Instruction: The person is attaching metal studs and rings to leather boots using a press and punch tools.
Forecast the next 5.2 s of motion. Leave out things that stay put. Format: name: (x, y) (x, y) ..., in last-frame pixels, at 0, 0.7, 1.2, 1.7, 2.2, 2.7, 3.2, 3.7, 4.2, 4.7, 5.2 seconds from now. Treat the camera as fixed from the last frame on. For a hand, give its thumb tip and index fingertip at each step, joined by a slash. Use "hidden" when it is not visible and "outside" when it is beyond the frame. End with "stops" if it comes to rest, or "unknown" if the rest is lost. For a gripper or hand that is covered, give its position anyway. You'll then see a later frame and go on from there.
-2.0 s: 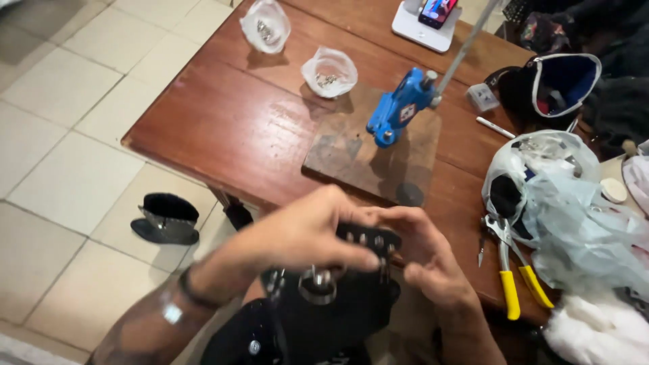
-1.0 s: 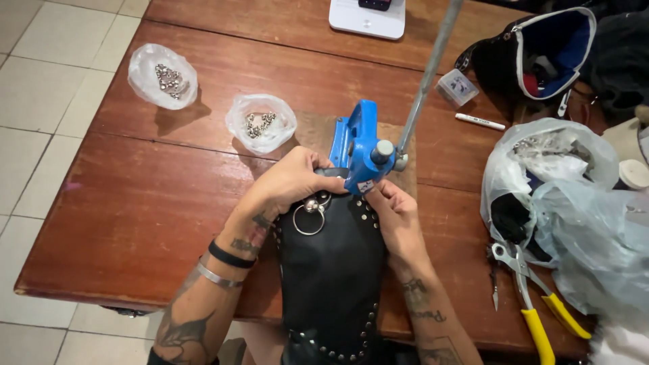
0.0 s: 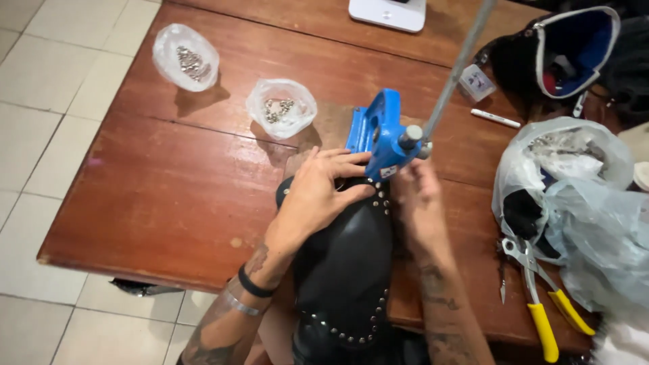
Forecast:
black studded leather boot with ring: (343, 264) (339, 273) (340, 279) (336, 306) outside outside outside outside outside outside outside
blue hand press with metal lever: (388, 137) (343, 164) (367, 175) (384, 154) stops
left hand: (370, 195)/(369, 178) (366, 200)/(367, 180) (372, 201)/(349, 157) (361, 239)/(348, 216) outside outside outside outside outside unknown
right hand: (404, 167)/(399, 160) (491, 331)/(535, 319) (613, 189)/outside (390, 231)/(387, 208) outside (274, 121)/(268, 118) (287, 107)/(286, 106) (239, 238)/(233, 227) outside outside outside

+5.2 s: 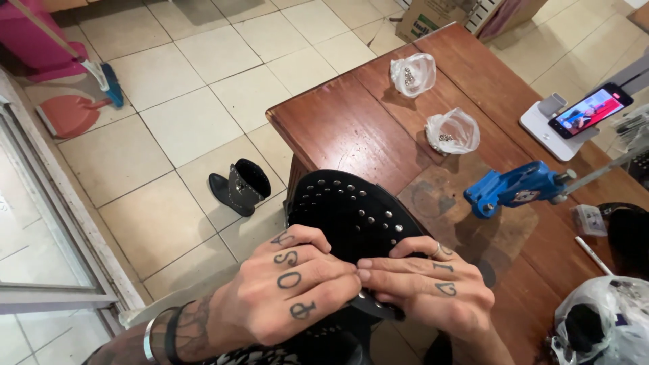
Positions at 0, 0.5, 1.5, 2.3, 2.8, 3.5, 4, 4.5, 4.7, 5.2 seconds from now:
black studded leather boot with ring: (350, 243) (340, 290) (317, 194) (331, 188) (358, 255) (377, 283) (369, 272) (385, 318) (424, 260) (435, 236)
left hand: (344, 299)/(354, 281) (347, 278)/(346, 256) (314, 194)/(314, 187) (326, 193)/(320, 190) (375, 265)/(378, 254) (399, 333)/(391, 316) (392, 336)/(382, 323) (446, 312)/(460, 298) (477, 244)/(478, 243) (480, 211)/(481, 210)
right hand: (370, 291)/(383, 291) (369, 272)/(392, 259) (428, 60)/(425, 54) (427, 77)/(433, 72) (399, 279)/(438, 277) (418, 323)/(489, 335) (414, 320)/(489, 320) (460, 328)/(494, 297) (499, 267)/(498, 257) (493, 232)/(483, 235)

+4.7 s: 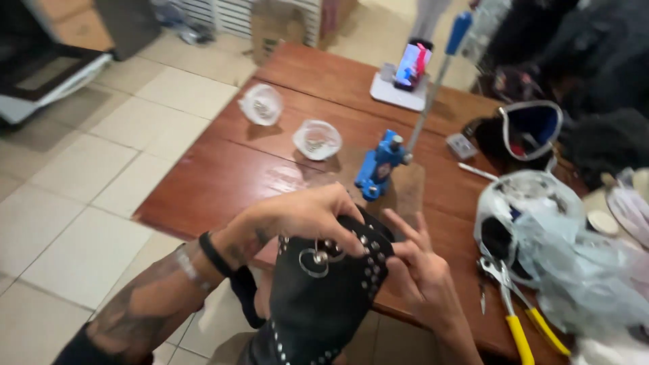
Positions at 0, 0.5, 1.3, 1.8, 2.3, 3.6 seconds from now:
black studded leather boot with ring: (322, 296) (345, 246) (350, 238) (345, 242) (344, 240) (342, 245)
blue hand press with metal lever: (383, 164) (383, 164) (383, 164) (381, 151) (378, 133) (383, 148)
left hand: (353, 256)/(359, 250) (368, 203)/(371, 201) (370, 180)/(368, 183) (367, 182)/(363, 185) stops
right hand: (387, 260)/(383, 251) (391, 212)/(386, 219) (392, 187)/(386, 194) unknown

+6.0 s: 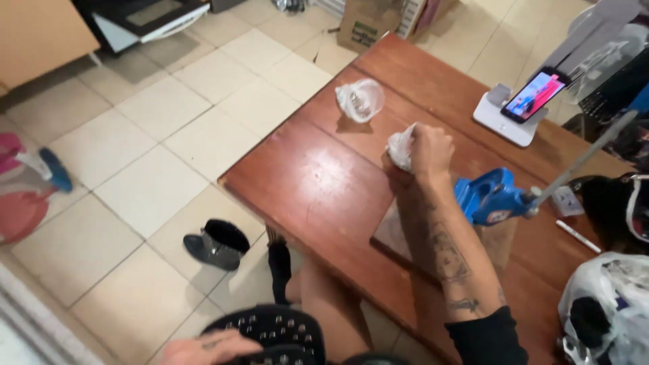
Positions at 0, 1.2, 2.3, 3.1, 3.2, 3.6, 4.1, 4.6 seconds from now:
black studded leather boot with ring: (279, 340) outside outside outside outside outside outside outside
left hand: outside/(250, 350) outside outside outside outside outside outside outside
right hand: (417, 138)/(415, 135) outside outside outside outside outside outside outside

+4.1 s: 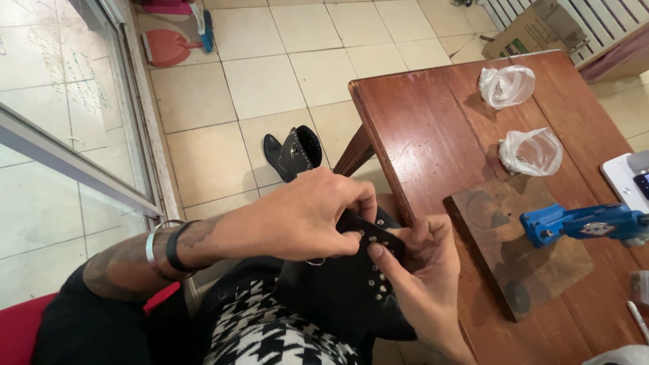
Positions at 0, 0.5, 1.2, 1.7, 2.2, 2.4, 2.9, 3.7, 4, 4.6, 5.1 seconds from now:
black studded leather boot with ring: (340, 292) (337, 295) (344, 298) (342, 298) (340, 297) (341, 297) (343, 303) (355, 304) (356, 307) (355, 306) (359, 302)
left hand: (354, 241)/(357, 224) (362, 243)/(363, 218) (365, 245)/(366, 230) (364, 242)/(367, 228) (365, 246)/(368, 230) (365, 247)/(370, 232) (369, 252)/(373, 234) (375, 258)/(380, 235) (374, 263)/(381, 240) (373, 259)/(375, 237) (383, 259)/(383, 238)
right hand: (377, 247)/(410, 238) (377, 245)/(410, 239) (371, 254)/(413, 241) (371, 255)/(409, 241) (370, 256)/(400, 241) (372, 259)/(402, 241) (374, 260)/(407, 250) (377, 268)/(416, 258) (377, 273)/(416, 260) (381, 275)/(415, 261) (399, 255)/(404, 236)

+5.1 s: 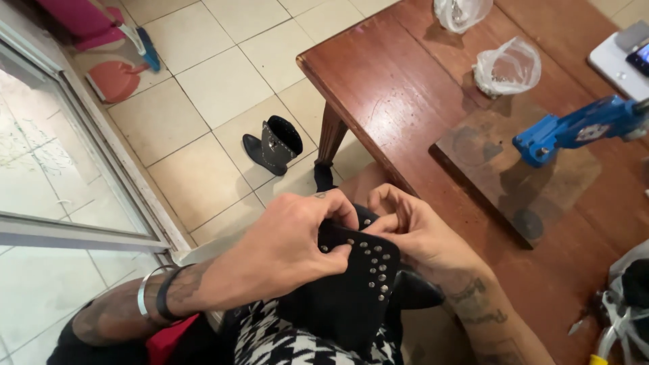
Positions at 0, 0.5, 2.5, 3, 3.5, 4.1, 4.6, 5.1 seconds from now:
black studded leather boot with ring: (343, 296) (334, 302) hidden hidden hidden (439, 260) (421, 283) (415, 278)
right hand: (375, 234)/(377, 211) (364, 244)/(382, 208) (466, 16)/(465, 17) (478, 5)/outside (487, 1)/outside (462, 302)/(483, 298) (465, 339)/(482, 346) (461, 334)/(476, 336)

